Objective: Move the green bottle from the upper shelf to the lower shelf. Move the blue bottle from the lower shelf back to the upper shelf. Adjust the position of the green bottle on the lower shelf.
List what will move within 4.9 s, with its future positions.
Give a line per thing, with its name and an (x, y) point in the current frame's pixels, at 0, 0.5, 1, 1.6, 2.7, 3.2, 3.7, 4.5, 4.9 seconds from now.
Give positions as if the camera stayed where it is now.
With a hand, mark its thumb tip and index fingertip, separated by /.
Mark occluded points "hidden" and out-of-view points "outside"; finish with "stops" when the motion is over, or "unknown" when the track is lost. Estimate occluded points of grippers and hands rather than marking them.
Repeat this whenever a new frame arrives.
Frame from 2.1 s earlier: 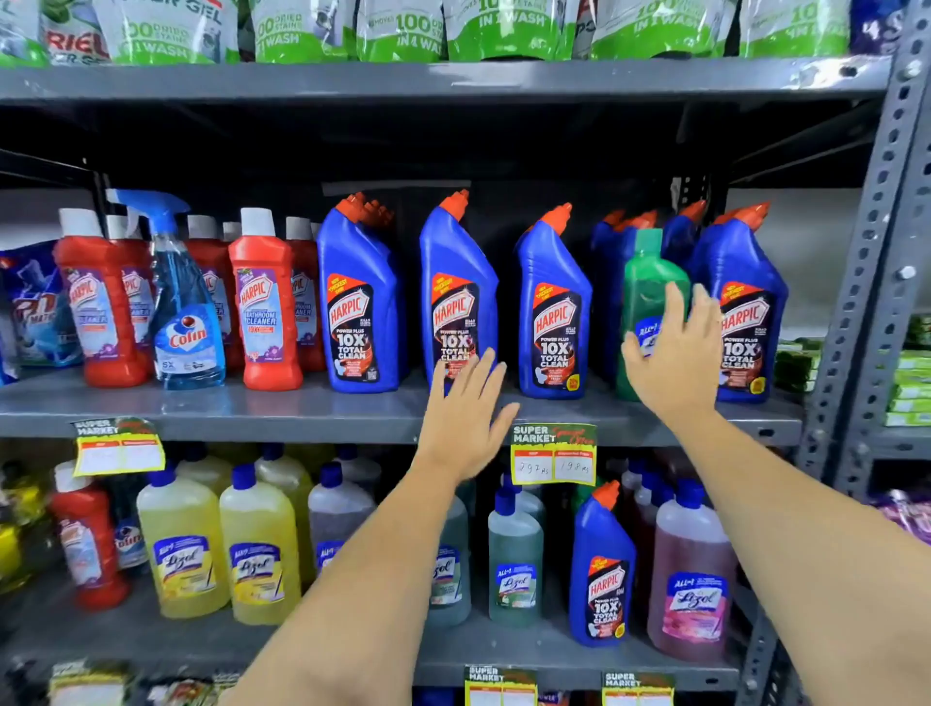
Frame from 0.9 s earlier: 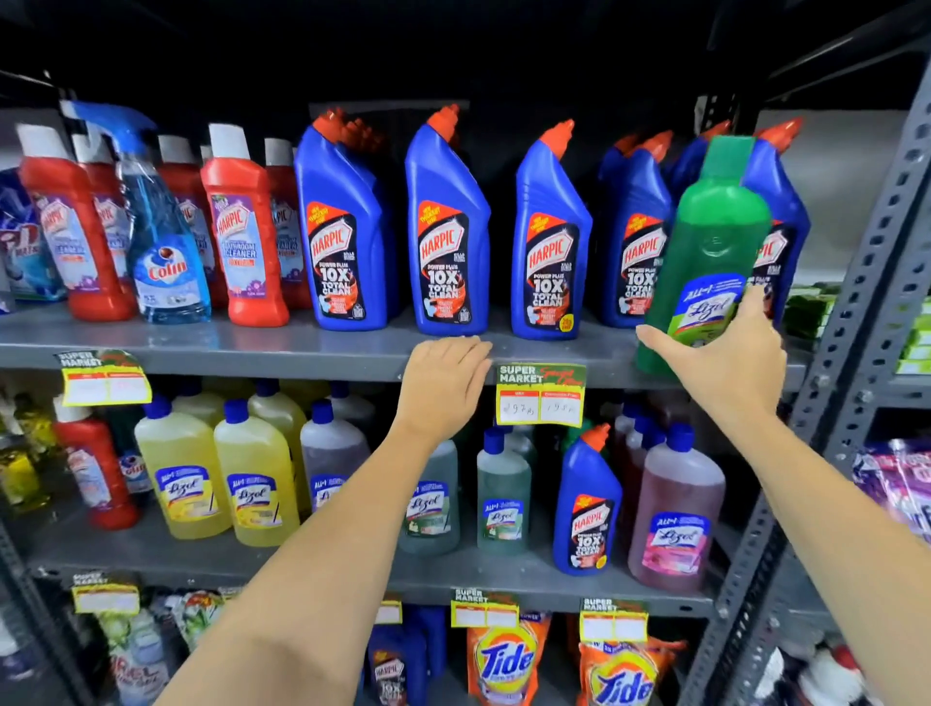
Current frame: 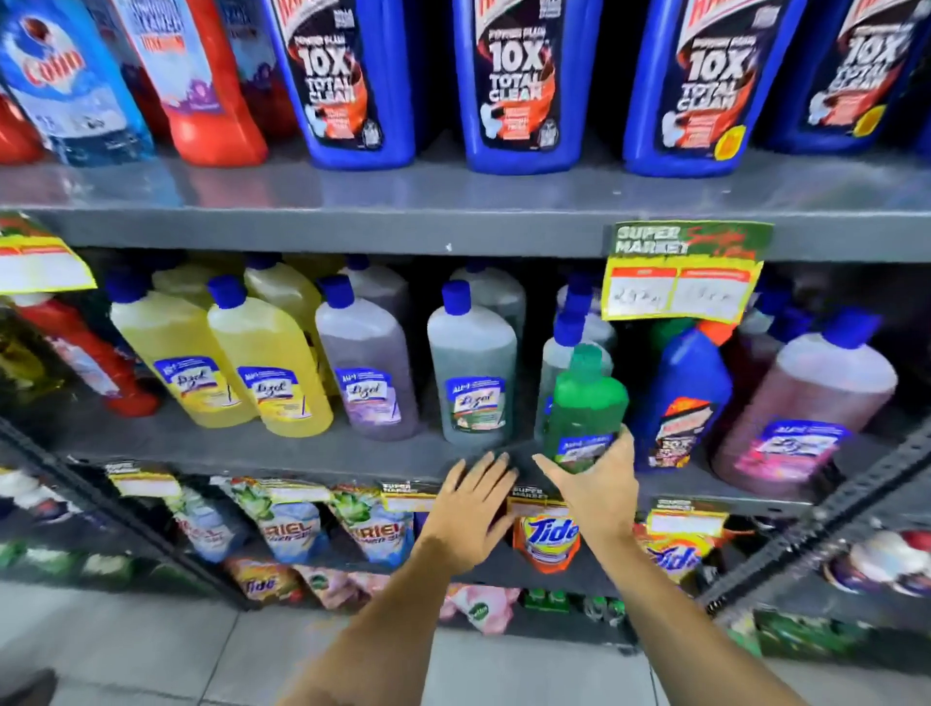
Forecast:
blue Harpic toilet cleaner bottle: (681, 399) (681, 399) (685, 407) outside outside outside outside outside outside
left hand: (509, 515)/(510, 471) (509, 512)/(511, 465) (507, 522)/(510, 468) (635, 242)/(642, 185) (624, 223)/(607, 192) (624, 224)/(606, 193) (621, 226)/(607, 189) (522, 466)/(518, 426) (518, 522)/(503, 485)
right hand: (533, 456)/(605, 426) (639, 436)/(699, 433) (625, 439)/(692, 428) (796, 440)/(894, 397) (812, 134)/outside (772, 141)/outside (778, 140)/outside (587, 406)/(661, 359) (528, 436)/(616, 390)

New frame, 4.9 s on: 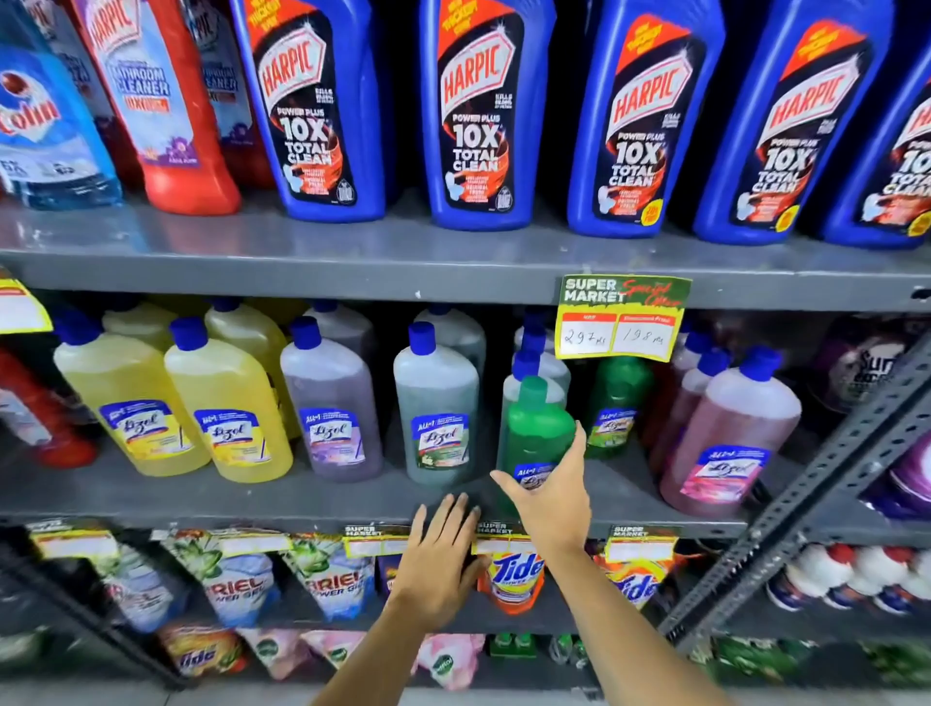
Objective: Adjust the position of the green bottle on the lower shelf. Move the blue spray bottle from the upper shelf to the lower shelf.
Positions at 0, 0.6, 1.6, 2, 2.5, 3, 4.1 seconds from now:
green Lizol bottle: (534, 443) (600, 437) (624, 431) (620, 429) (629, 418) (629, 418) hidden
blue Colin spray bottle: (32, 102) (32, 102) (32, 102) (32, 102) (32, 102) (32, 102) outside
left hand: (484, 558)/(468, 522) (490, 555)/(476, 508) (487, 553)/(475, 506) (493, 559)/(476, 508) (445, 504)/(433, 454) outside outside
right hand: (491, 471)/(571, 423) (554, 466)/(627, 433) (577, 478)/(635, 455) (577, 479)/(638, 451) (585, 435)/(611, 390) (240, 263)/(234, 201) outside/(81, 98)

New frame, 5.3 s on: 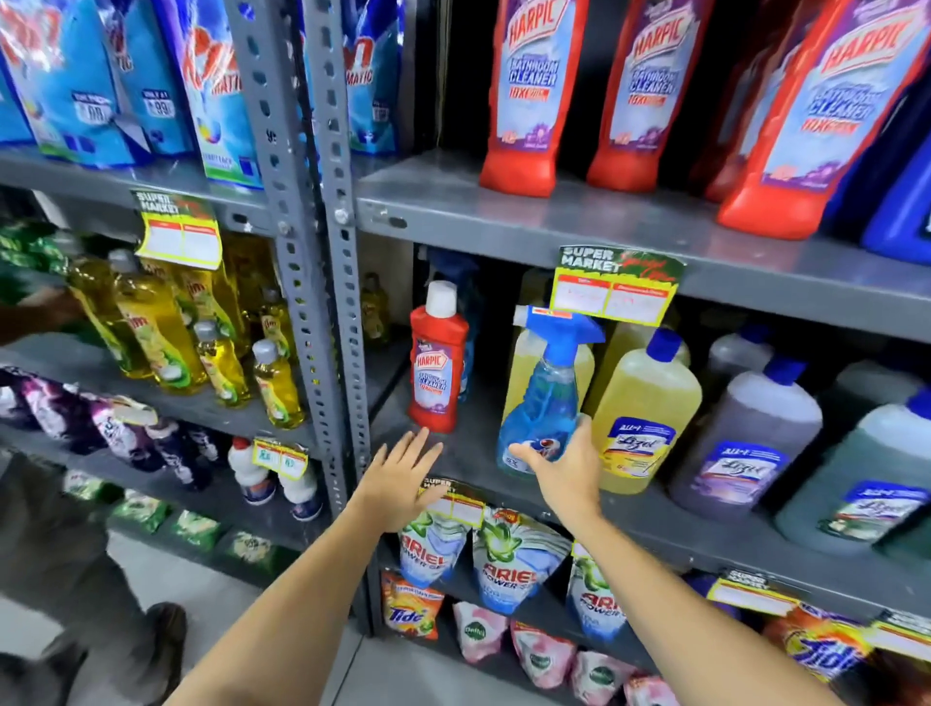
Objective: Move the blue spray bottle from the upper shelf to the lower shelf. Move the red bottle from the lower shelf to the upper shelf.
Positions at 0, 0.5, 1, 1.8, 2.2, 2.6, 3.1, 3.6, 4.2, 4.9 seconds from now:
red Harpic bathroom cleaner bottle: (435, 361) (435, 361) (435, 361) (444, 365) (795, 92) (732, 49) (707, 56) (666, 59) (662, 61) (659, 88)
left hand: (441, 483)/(437, 439) (443, 497)/(432, 447) (443, 500)/(431, 447) (442, 505)/(435, 448) (447, 257)/(453, 214) (510, 261)/(504, 211) (509, 259)/(504, 211) (514, 254)/(506, 212) (512, 256)/(506, 210) (508, 277)/(499, 202)
right hand: (509, 448)/(553, 422) (506, 453)/(549, 432) (452, 395)/(482, 363) (431, 389)/(448, 369) (739, 154)/(772, 134) (715, 76)/(751, 32) (638, 200)/(686, 132) (618, 177)/(663, 127) (625, 175)/(656, 133) (816, 34)/(828, 30)

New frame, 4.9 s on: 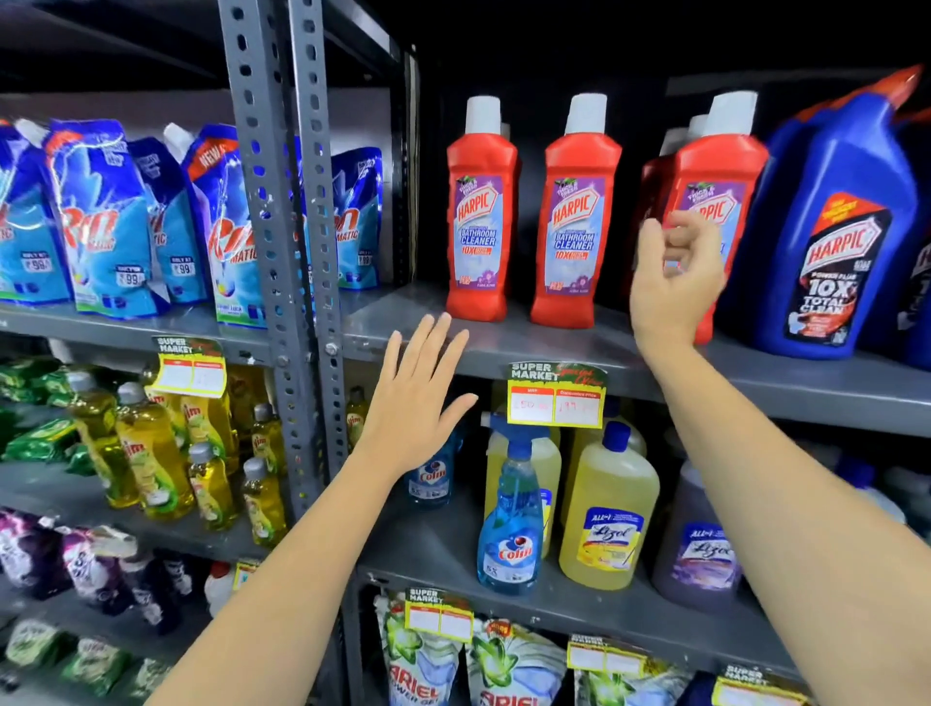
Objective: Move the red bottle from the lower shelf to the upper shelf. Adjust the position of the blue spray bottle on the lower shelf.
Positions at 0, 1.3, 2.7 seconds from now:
blue Colin spray bottle: (514, 512) (469, 490) (419, 471)
left hand: (470, 390)/(458, 332) (444, 623)/(431, 570) (451, 632)/(432, 565)
right hand: (655, 220)/(665, 215) (459, 548)/(487, 514) (410, 502)/(421, 465)

